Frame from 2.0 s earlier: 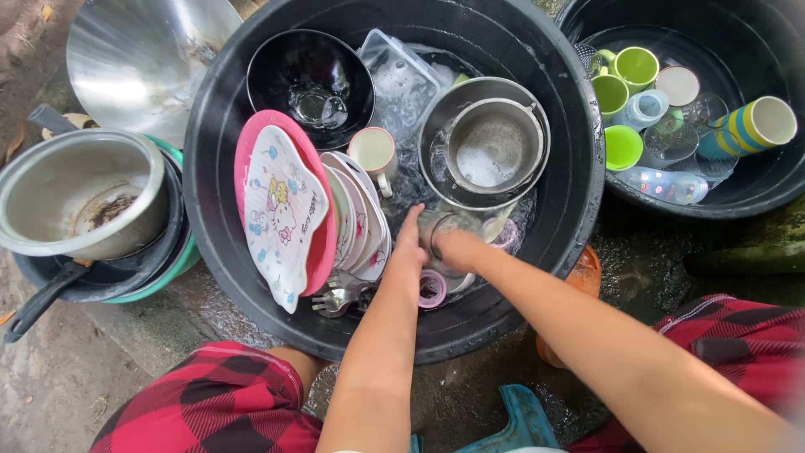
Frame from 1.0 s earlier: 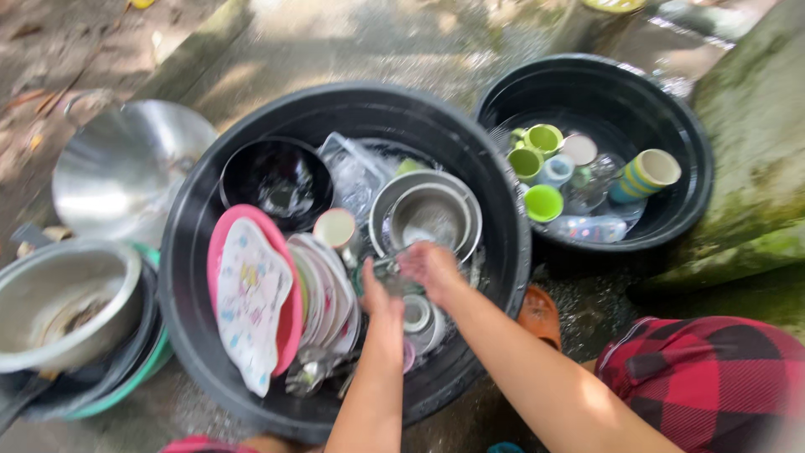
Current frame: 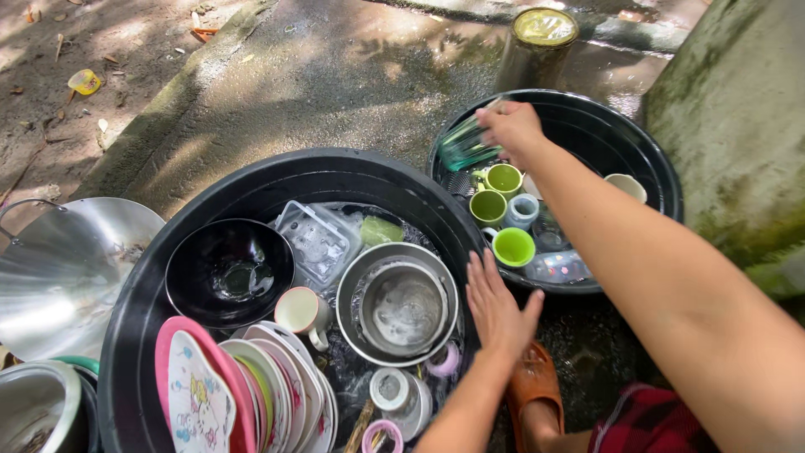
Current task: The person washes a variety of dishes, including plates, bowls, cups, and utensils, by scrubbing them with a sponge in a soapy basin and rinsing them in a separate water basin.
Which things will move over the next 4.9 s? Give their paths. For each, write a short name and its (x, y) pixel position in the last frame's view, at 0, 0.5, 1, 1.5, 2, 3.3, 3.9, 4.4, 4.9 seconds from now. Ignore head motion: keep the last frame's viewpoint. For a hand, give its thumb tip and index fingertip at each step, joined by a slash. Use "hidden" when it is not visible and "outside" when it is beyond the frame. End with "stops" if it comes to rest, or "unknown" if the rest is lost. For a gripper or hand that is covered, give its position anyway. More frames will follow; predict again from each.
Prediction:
light green ceramic mug: (381, 233) (381, 233) (381, 233) (394, 225) (353, 245) (360, 348) (361, 337) (381, 343) (383, 252)
left hand: (532, 289)/(478, 250) (509, 281)/(479, 246) (512, 279)/(484, 244) (473, 326)/(476, 309) (353, 281)/(371, 274) (332, 341)/(341, 344) (317, 340)/(349, 317) (377, 341)/(345, 326) (352, 291)/(343, 274)
right hand: (476, 117)/(481, 128) (461, 146)/(469, 145) (426, 127)/(418, 120) (398, 244)/(397, 236) (364, 284)/(372, 269) (392, 324)/(387, 323) (363, 293)/(346, 309) (397, 308)/(365, 318) (391, 256)/(393, 215)

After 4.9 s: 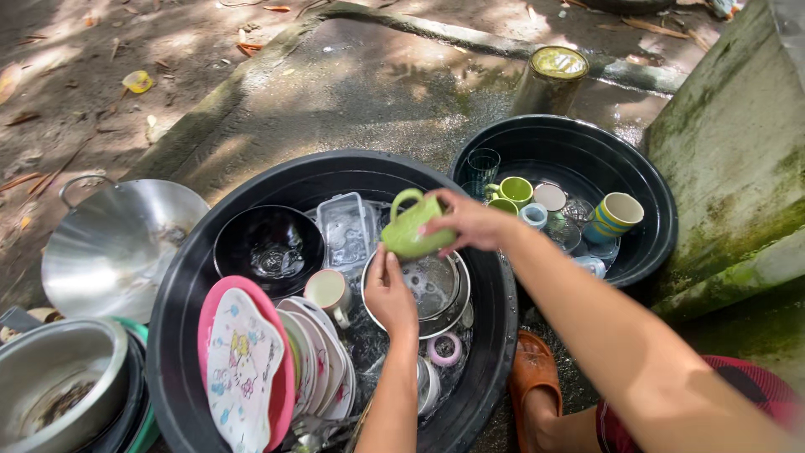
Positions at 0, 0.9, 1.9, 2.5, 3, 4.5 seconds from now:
light green ceramic mug: (418, 229) (529, 148) (513, 160) stops
white floral mug with pink rim: (328, 293) (328, 293) (328, 293) (346, 292) (378, 281) (410, 339)
left hand: (393, 255)/(384, 243) (526, 264)/(503, 234) (495, 278)/(483, 263) (364, 334)/(346, 328) (373, 327)/(356, 323) (387, 326)/(408, 314)
right hand: (426, 229)/(427, 201) (512, 160)/(538, 132) (384, 213)/(370, 202) (367, 322)/(357, 301) (398, 315)/(390, 301) (413, 355)/(413, 348)

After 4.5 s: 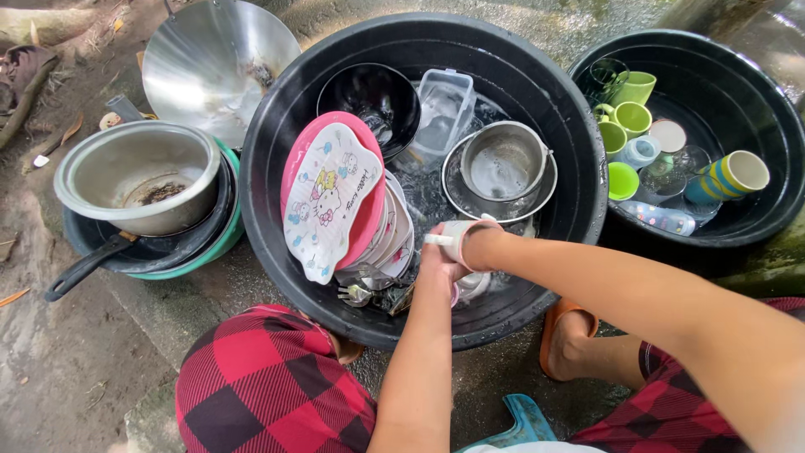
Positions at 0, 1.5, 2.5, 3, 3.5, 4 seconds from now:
white floral mug with pink rim: (460, 242) (458, 238) (457, 223) (470, 192) (496, 176) (691, 58)
left hand: (441, 224)/(465, 218) (434, 215)/(455, 219) (438, 189)/(428, 192) (491, 181)/(441, 167) (518, 182)/(459, 154) (622, 223)/(586, 180)
right hand: (463, 255)/(463, 250) (450, 244)/(452, 241) (510, 154)/(485, 160) (517, 178)/(487, 186) (541, 158)/(511, 161) (712, 43)/(700, 53)

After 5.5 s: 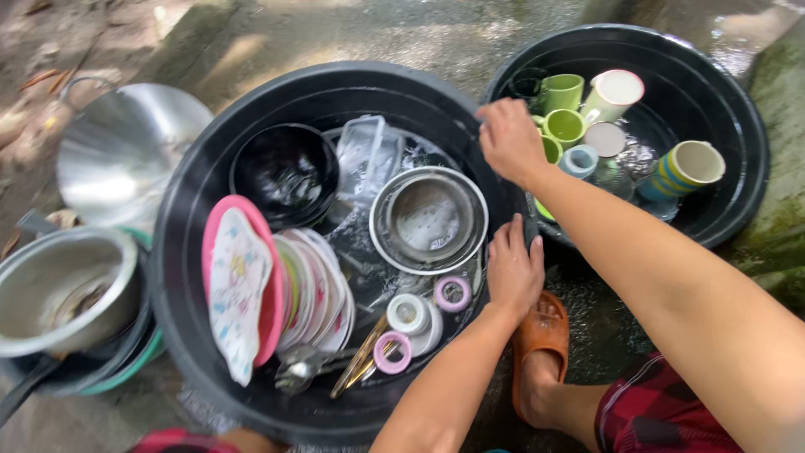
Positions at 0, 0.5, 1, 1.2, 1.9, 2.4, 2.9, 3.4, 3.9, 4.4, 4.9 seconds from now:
wide white cup: (419, 326) (405, 298) (408, 297) (408, 299) (432, 315) (417, 306) (408, 299) (421, 300) (404, 285) (379, 306) (457, 250)
left hand: (537, 246)/(512, 215) (432, 300)/(415, 283) (424, 309)/(415, 297) (409, 302)/(404, 298) (405, 298)/(413, 296) (404, 288)/(411, 290) (390, 279)/(395, 293) (413, 314)/(392, 291) (371, 275)/(365, 266) (391, 275)/(393, 267) (402, 283)/(369, 270)
right hand: (487, 127)/(486, 112) (454, 204)/(467, 178) (427, 273)/(423, 269) (433, 280)/(435, 272) (412, 303)/(430, 304) (408, 340)/(412, 326) (418, 334)/(421, 318) (436, 321)/(436, 321) (425, 317)/(423, 316) (387, 342)/(387, 323) (491, 238)/(457, 224)

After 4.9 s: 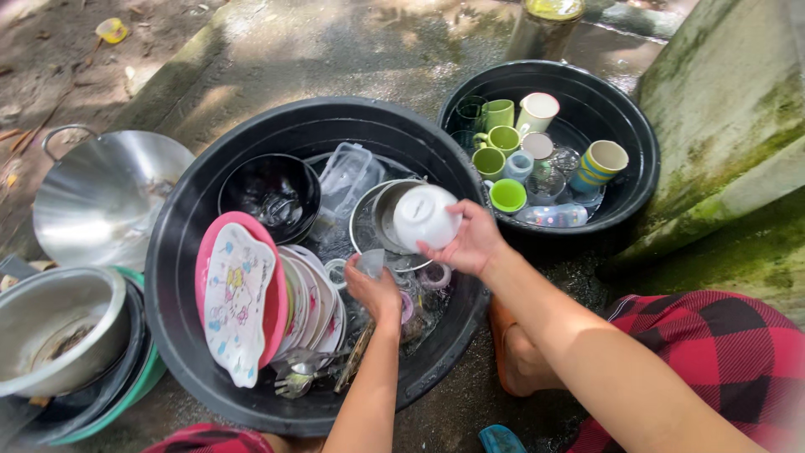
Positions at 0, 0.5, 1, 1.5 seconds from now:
wide white cup: (426, 218) (572, 177) (580, 184) (580, 184)
small clear plastic bottle cap: (370, 264) (381, 263) (400, 264) (378, 287)
left hand: (384, 267)/(355, 259) (399, 262)/(366, 254) (396, 268)/(383, 251) (369, 288)/(362, 277)
right hand: (451, 207)/(424, 204) (548, 191)/(554, 185) (534, 177)/(551, 158) (413, 273)/(413, 256)

